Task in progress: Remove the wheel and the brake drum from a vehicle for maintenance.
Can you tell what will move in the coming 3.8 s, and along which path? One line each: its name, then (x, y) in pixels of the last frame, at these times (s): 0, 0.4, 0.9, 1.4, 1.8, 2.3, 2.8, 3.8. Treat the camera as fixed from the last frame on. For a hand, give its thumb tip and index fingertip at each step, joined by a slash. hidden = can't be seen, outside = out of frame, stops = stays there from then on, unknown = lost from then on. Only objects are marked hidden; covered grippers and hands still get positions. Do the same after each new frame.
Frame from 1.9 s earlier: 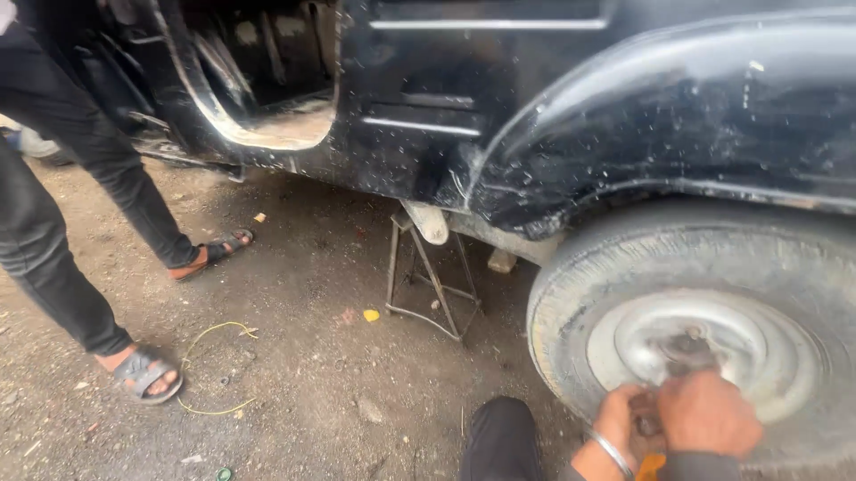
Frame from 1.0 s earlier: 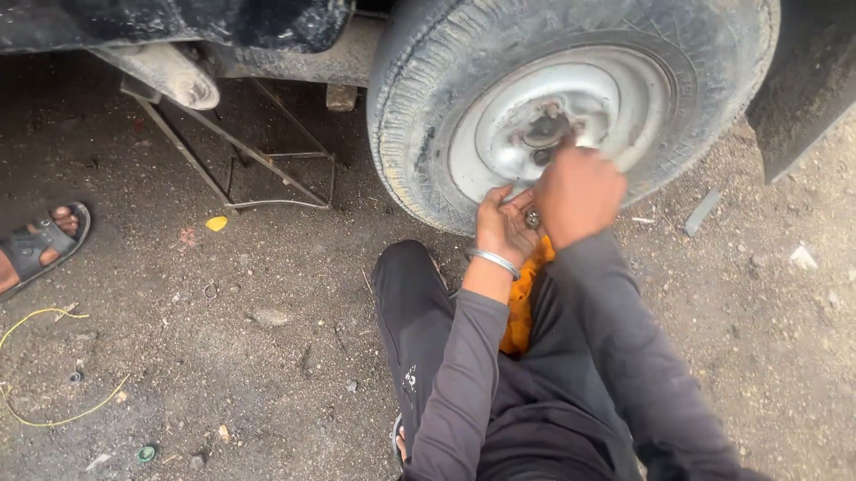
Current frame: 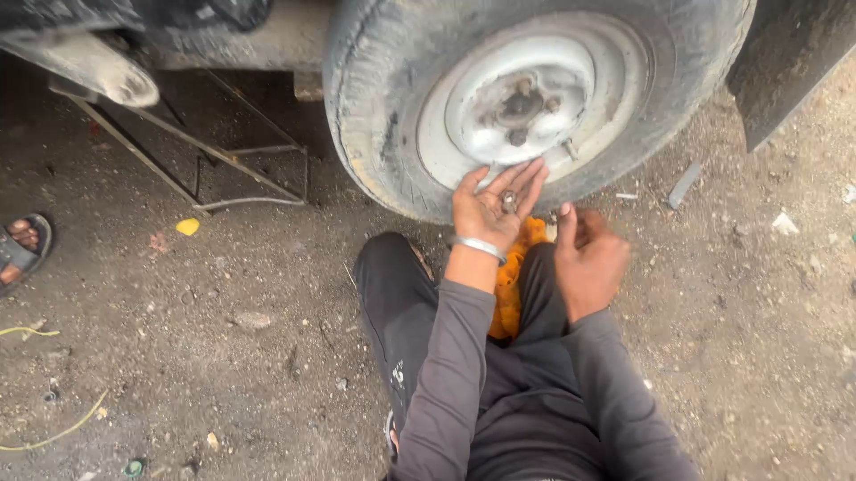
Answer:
orange cloth: (512, 283) (520, 279) (574, 265) (525, 241) (481, 253) (464, 220) (512, 223) (527, 289)
left hand: (483, 164)/(530, 159) (487, 173)/(530, 168) (486, 162)/(527, 159) (487, 161)/(511, 153) (489, 160)/(517, 159) (481, 159)/(513, 153) (491, 159)/(525, 155) (506, 174)/(538, 160)
right hand: (559, 203)/(564, 210) (489, 308)/(505, 304) (593, 166)/(583, 154) (514, 131)/(535, 162) (521, 147)/(542, 154) (514, 127)/(520, 157) (533, 158)/(548, 138) (524, 285)/(546, 247)

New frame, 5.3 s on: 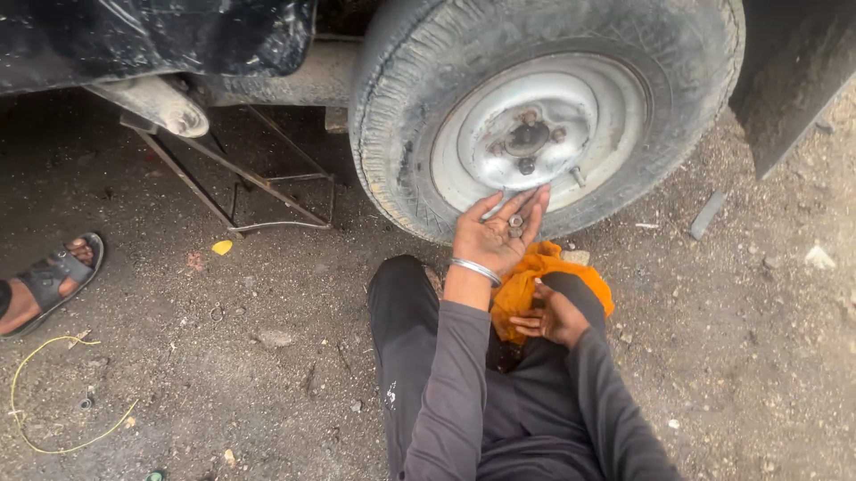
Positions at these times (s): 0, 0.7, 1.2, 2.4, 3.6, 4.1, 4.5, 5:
handful of lug nuts: (515, 224) (516, 220) (513, 219) (512, 224) (514, 225) (513, 226) (514, 228) (493, 271)
lug nut: (526, 166) (521, 157) hidden (522, 164) (527, 168) (491, 203) stops
left hand: (497, 191)/(537, 183) (495, 187)/(530, 188) (491, 185)/(526, 186) (489, 191)/(524, 189) (498, 196)/(528, 194) (498, 197)/(533, 196) (499, 199)/(539, 192) (485, 246)/(519, 239)
right hand: (549, 275)/(534, 286) (520, 173)/(533, 177) (509, 150)/(530, 176) (541, 152)/(514, 173) (524, 176)/(537, 168) (539, 177)/(551, 164) (585, 241)/(592, 239) (576, 242)/(573, 239)

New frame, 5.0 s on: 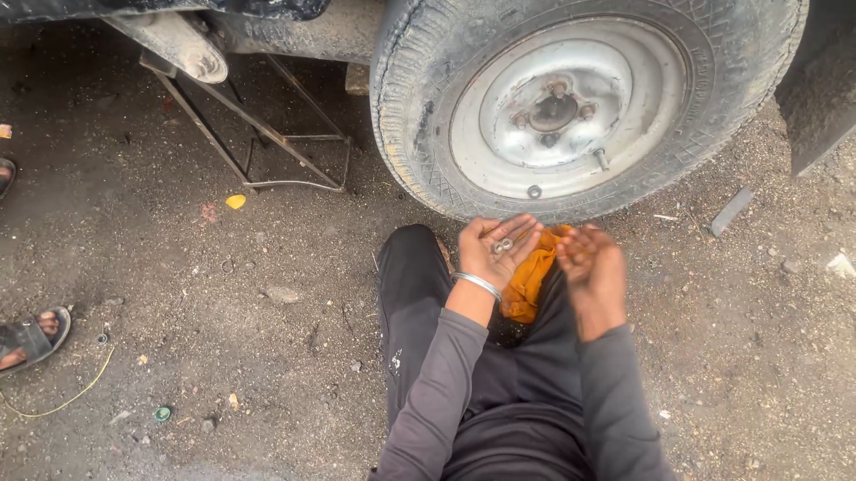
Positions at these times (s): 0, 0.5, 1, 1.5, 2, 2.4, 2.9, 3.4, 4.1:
wheel with worn tire and silver rim: (570, 96) (570, 96) (570, 96) (582, 109) (579, 88) (582, 103) (593, 83) (585, 75) (590, 100)
handful of lug nuts: (502, 246) (503, 270) (508, 268) hidden hidden hidden hidden hidden hidden
left hand: (497, 221)/(533, 217) (491, 247)/(510, 243) (494, 241)/(509, 242) (416, 187)/(429, 178) (405, 157)/(416, 141) (403, 157)/(421, 145) (401, 152)/(422, 133) (374, 146)/(402, 130) (392, 189)/(417, 172)
right hand: (591, 226)/(589, 222) (560, 215)/(592, 213) (533, 268)/(554, 246) (836, 52)/(824, 63) (787, 32)/(736, 17) (803, 67)/(745, 59) (799, 60)/(754, 41) (806, 31)/(764, 11) (811, 103)/(752, 63)

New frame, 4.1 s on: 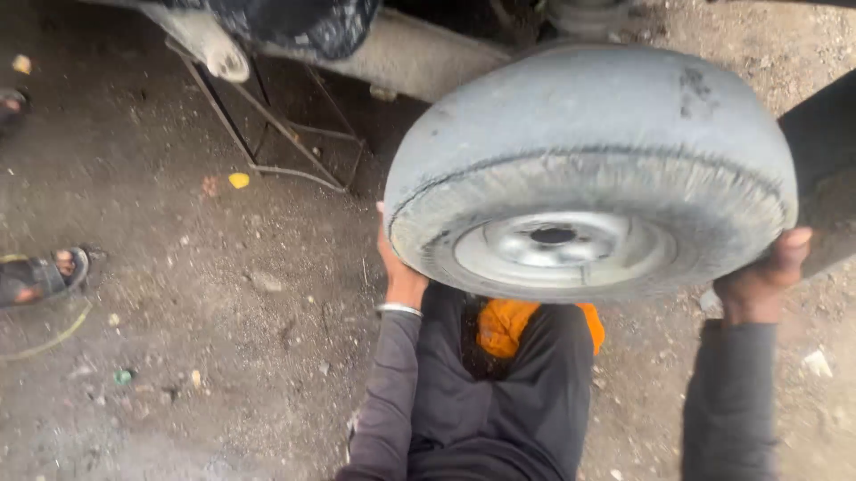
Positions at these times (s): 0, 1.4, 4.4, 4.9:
wheel with worn tire and silver rim: (583, 187) outside outside outside
left hand: (375, 218)/(406, 201) outside unknown
right hand: (802, 239)/(755, 175) (221, 433)/(233, 407) (514, 215)/(570, 184) (507, 213)/(581, 193)

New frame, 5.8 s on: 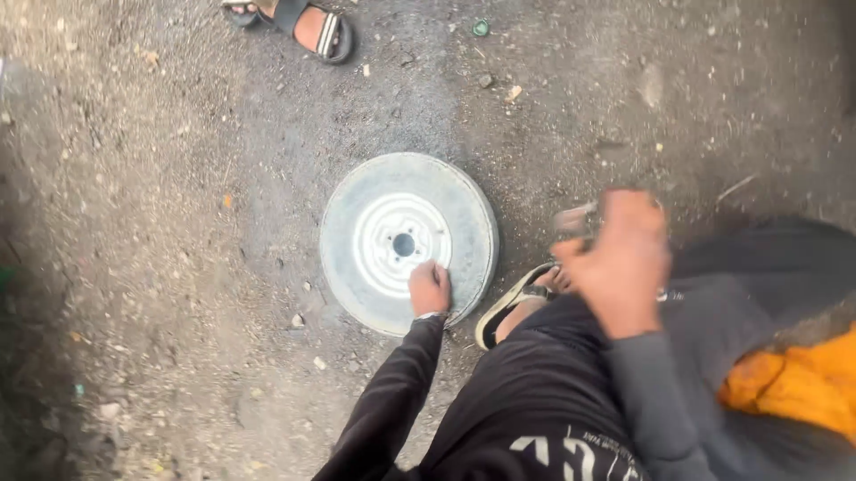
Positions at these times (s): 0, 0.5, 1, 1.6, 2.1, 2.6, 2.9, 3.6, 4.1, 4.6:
thin metal spacer plate: (578, 219) (460, 243) (444, 242) hidden hidden hidden hidden hidden hidden hidden
left hand: (440, 267)/(435, 275) (423, 279)/(418, 280) (416, 280)/(405, 272) (535, 259)/(521, 225) outside outside outside (813, 474)/outside (828, 459)/(838, 426) (846, 376)/outside
right hand: (591, 235)/(625, 212) (469, 258)/(478, 235) (460, 257)/(455, 228) outside/(827, 320) unknown

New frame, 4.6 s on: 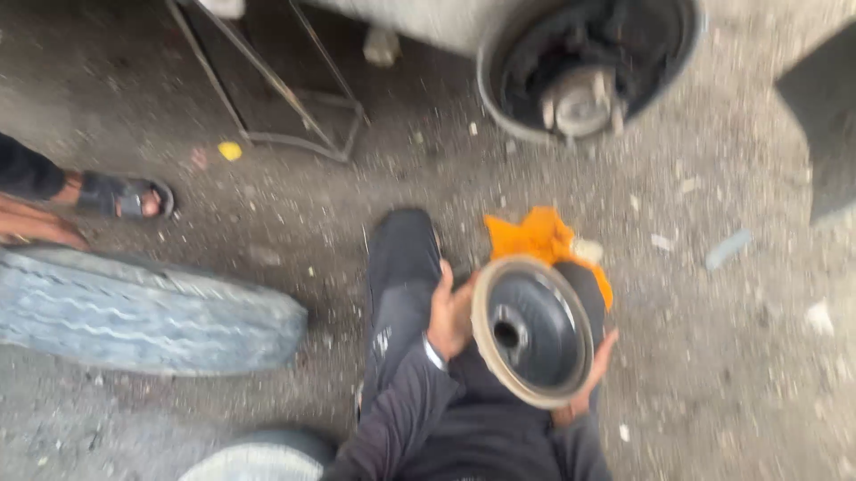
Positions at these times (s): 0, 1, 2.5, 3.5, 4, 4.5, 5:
brake drum: (532, 331) (526, 323) (522, 325) (529, 324) (524, 309) (497, 303) (487, 300)
wheel hub with studs: (582, 104) (582, 104) (582, 104) (582, 104) (582, 104) (550, 89) (545, 81)
left hand: (442, 268)/(499, 270) (459, 268)/(486, 274) (468, 279)/(492, 277) (470, 278)/(489, 276) (464, 278)/(475, 279) (456, 287)/(467, 269) (452, 282)/(459, 275)

